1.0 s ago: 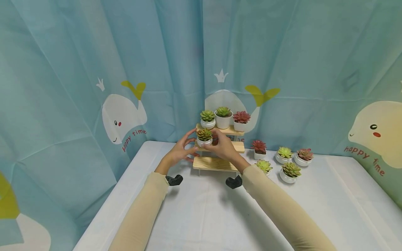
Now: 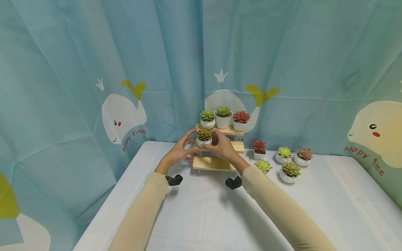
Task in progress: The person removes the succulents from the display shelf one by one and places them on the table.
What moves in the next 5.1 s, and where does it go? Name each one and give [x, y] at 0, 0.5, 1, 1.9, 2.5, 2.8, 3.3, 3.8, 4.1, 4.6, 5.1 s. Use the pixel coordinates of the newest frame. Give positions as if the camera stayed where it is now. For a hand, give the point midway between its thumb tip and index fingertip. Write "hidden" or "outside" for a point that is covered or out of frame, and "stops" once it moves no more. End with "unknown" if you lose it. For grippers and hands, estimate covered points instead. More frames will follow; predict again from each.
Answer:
olive-green succulent in round white pot: [204, 137] [205, 138] [207, 138] [212, 137] [221, 139] [231, 141] [253, 143] [275, 144] [289, 146] [309, 151] [313, 159]
right hand: [204, 139] [205, 139] [208, 137] [213, 138] [223, 139] [232, 141] [255, 143] [278, 145] [292, 147] [311, 152] [315, 160]

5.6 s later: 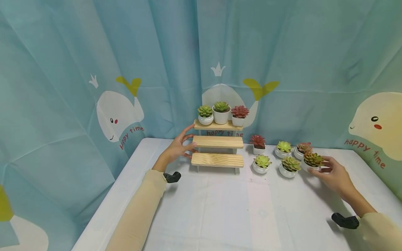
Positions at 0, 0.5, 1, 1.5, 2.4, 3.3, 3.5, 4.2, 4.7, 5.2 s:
right hand: [315, 164] [313, 167] [314, 167] [314, 167] [315, 165] [321, 152] [320, 148] [303, 131] [285, 121] [261, 117]

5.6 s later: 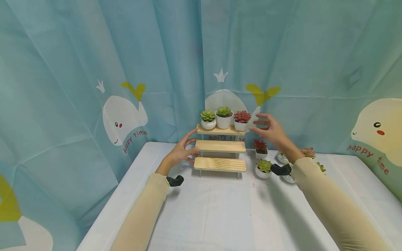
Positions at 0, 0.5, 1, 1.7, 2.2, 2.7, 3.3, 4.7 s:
pink-red succulent in square white pot: [242, 121] [242, 121] [241, 120] [241, 121] [241, 121] [246, 124] [258, 136] [270, 180]
right hand: [253, 120] [246, 120] [245, 120] [245, 119] [245, 120] [249, 123] [262, 136] [272, 182]

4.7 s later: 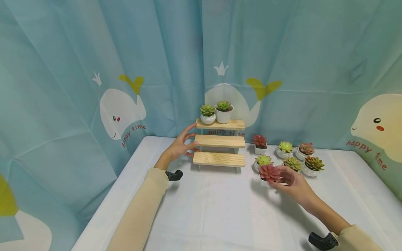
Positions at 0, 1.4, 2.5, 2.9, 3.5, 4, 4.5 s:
pink-red succulent in square white pot: [269, 175] [264, 185] stops
right hand: [271, 177] [268, 186] [270, 184] [277, 175] [276, 159] [267, 142] [253, 127]

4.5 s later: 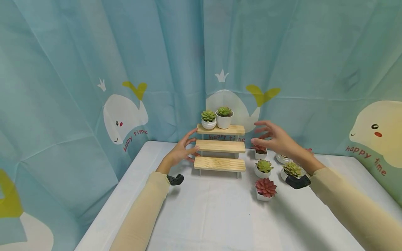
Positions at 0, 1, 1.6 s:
right hand: [253, 132] [231, 115] [227, 113]

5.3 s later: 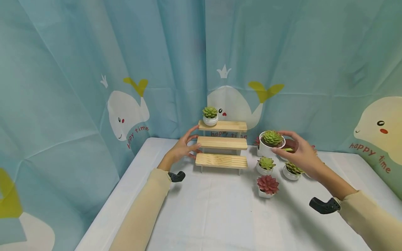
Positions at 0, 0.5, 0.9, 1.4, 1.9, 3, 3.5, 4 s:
green succulent in tall white pot: [271, 144] [289, 159] [298, 173] [303, 184] [302, 190] stops
right hand: [275, 141] [294, 159] [303, 172] [306, 184] [305, 190] [306, 192] [305, 192] [308, 187]

